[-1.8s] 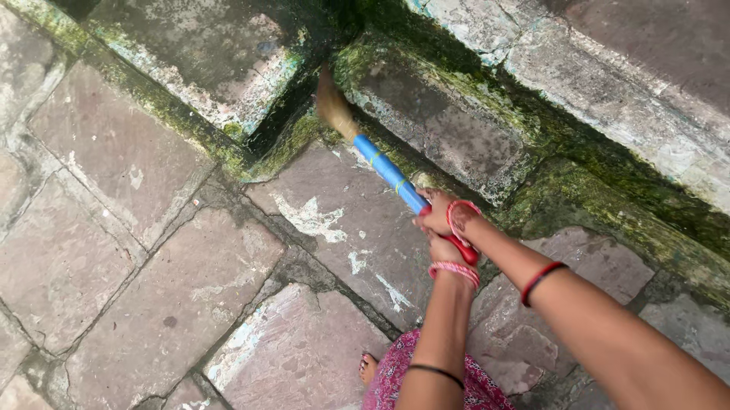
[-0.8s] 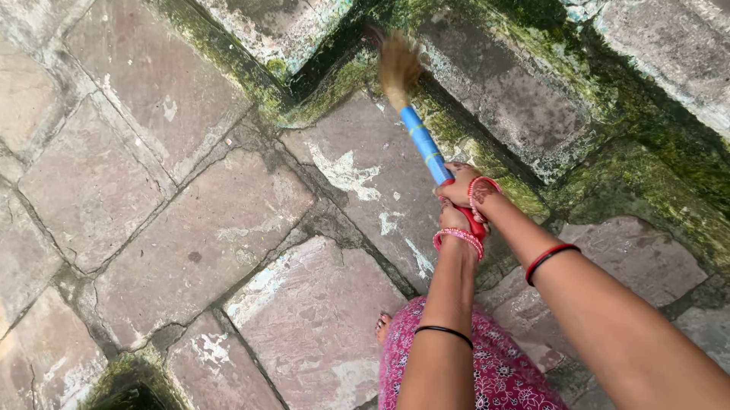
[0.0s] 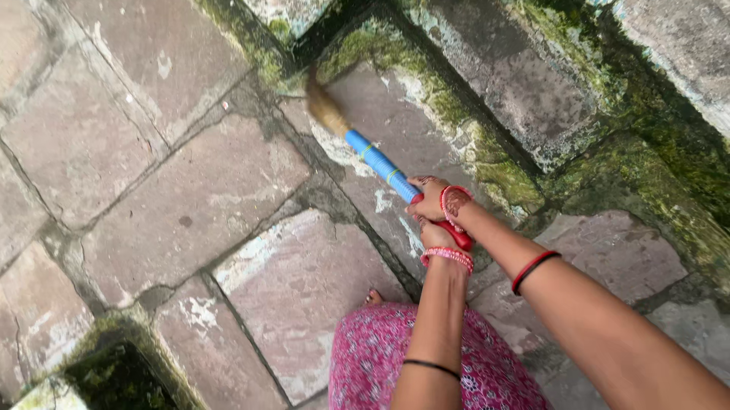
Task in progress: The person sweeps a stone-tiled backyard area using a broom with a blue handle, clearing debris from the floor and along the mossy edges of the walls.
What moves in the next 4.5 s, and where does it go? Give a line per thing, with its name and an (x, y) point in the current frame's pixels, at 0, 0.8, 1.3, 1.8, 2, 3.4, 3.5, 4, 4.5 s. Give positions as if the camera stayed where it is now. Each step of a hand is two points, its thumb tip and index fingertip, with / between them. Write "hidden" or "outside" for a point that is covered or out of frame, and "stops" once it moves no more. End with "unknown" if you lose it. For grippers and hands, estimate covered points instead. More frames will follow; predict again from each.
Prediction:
grass broom with blue handle: (372, 156) (380, 198) (445, 227) (407, 258) (471, 316) (371, 168) (385, 155) (258, 216) (284, 277)
left hand: (417, 214)/(439, 205) (422, 262)/(445, 251) (442, 289)/(463, 305) (408, 360)/(434, 360) (430, 378)/(443, 392) (391, 257)/(414, 266) (394, 224)/(415, 242) (300, 284)/(322, 280) (275, 335)/(282, 362)
right hand: (410, 212)/(411, 179) (413, 258)/(417, 228) (439, 289)/(458, 265) (411, 349)/(431, 319) (437, 375)/(461, 359) (378, 250)/(391, 226) (386, 217)/(401, 199) (284, 283)/(296, 252) (257, 333)/(278, 330)

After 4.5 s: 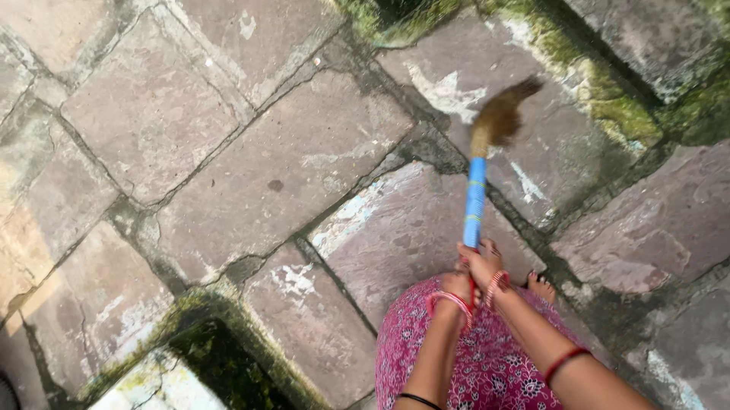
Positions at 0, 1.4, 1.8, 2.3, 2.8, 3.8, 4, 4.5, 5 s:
grass broom with blue handle: (476, 189) (380, 202) (358, 253) (437, 291) (397, 273) (347, 317) (313, 317) (355, 343) (253, 289)
left hand: (462, 254)/(476, 280) (369, 299)/(387, 319) (361, 349)/(382, 350) (403, 373)/(420, 402) (404, 392)/(430, 399) outside (307, 400)/outside outside (264, 386)/(286, 390)
right hand: (460, 246)/(471, 246) (367, 285)/(377, 268) (357, 328)/(365, 314) (407, 355)/(412, 351) (403, 370)/(412, 341) (324, 394)/(339, 379) (303, 386)/(316, 370) (321, 407)/(335, 397) (259, 374)/(270, 352)

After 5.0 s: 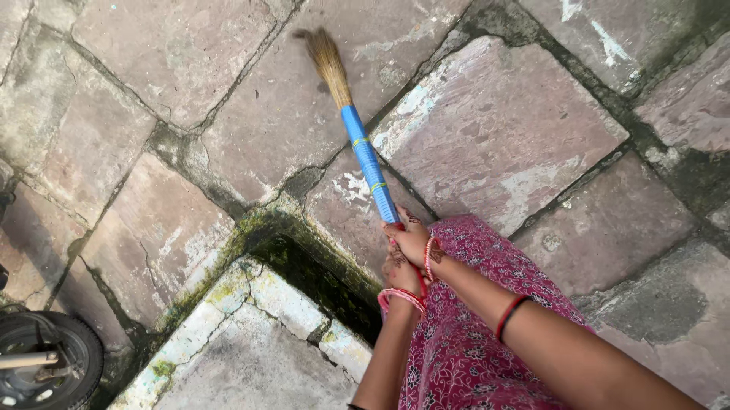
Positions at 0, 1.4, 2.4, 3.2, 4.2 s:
grass broom with blue handle: (362, 147) outside outside outside outside
left hand: (390, 242)/(409, 247) (485, 78)/(514, 79) outside outside outside
right hand: (383, 229)/(387, 213) (488, 55)/(484, 47) outside outside outside

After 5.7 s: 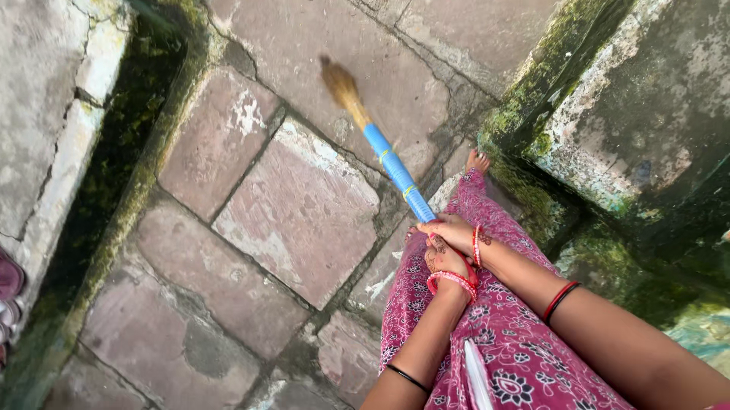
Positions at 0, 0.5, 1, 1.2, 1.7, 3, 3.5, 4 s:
grass broom with blue handle: (388, 157) (488, 66) (444, 128) (462, 83) (437, 83) outside (354, 138) outside
left hand: (431, 237)/(449, 235) (516, 131)/(532, 143) (522, 170)/(535, 180) (513, 126)/(529, 132) (521, 133)/(527, 126) (458, 29)/(474, 42) (429, 146)/(439, 151) (374, 59)/(379, 69)
right hand: (423, 229)/(423, 231) (510, 115)/(514, 125) (503, 169)/(509, 173) (506, 116)/(510, 122) (507, 134)/(507, 134) (452, 19)/(455, 33) (417, 152)/(418, 151) (347, 45)/(350, 50)

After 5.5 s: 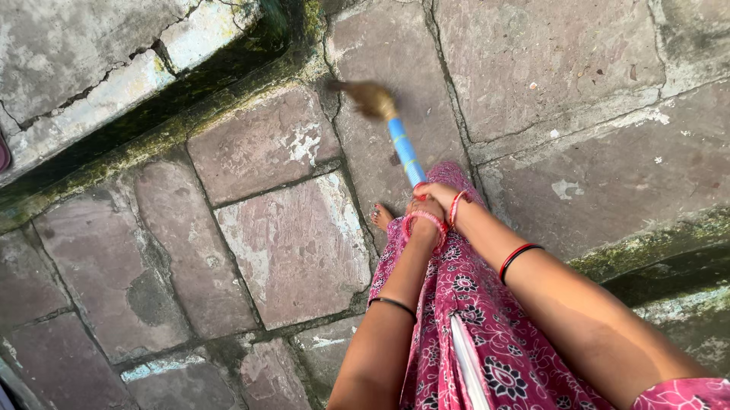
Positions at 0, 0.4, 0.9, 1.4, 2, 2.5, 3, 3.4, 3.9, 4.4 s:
grass broom with blue handle: (403, 143) (431, 92) (419, 102) (316, 100) (341, 7) outside outside outside outside outside
left hand: (434, 199)/(428, 207) (427, 194)/(419, 197) (435, 169)/(435, 174) (348, 177)/(348, 186) (344, 112)/(344, 119) (378, 60)/(371, 77) (345, 37)/(351, 49) outside outside/(308, 2) outside
right hand: (415, 191)/(413, 194) (416, 181)/(420, 179) (415, 153)/(416, 155) (329, 170)/(330, 168) (329, 97)/(333, 96) (355, 23)/(356, 27) (321, 28)/(322, 34) outside outside outside

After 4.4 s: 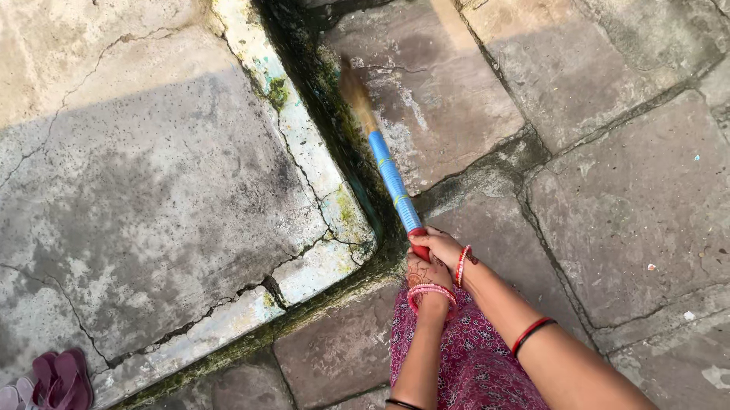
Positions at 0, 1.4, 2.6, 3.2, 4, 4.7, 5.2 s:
grass broom with blue handle: (387, 169) (389, 125) (414, 77) (367, 56) (382, 48) (416, 94) (550, 52)
left hand: (432, 250)/(420, 251) (420, 213)/(408, 213) (434, 163)/(421, 165) (391, 101)/(381, 117) (404, 115)/(387, 110) (454, 169)/(435, 160) (530, 171)/(514, 155)
right hand: (412, 237)/(410, 236) (405, 201)/(405, 191) (420, 153)/(420, 145) (416, 88)/(411, 101) (420, 90)/(418, 106) (430, 155)/(426, 161) (515, 147)/(514, 146)

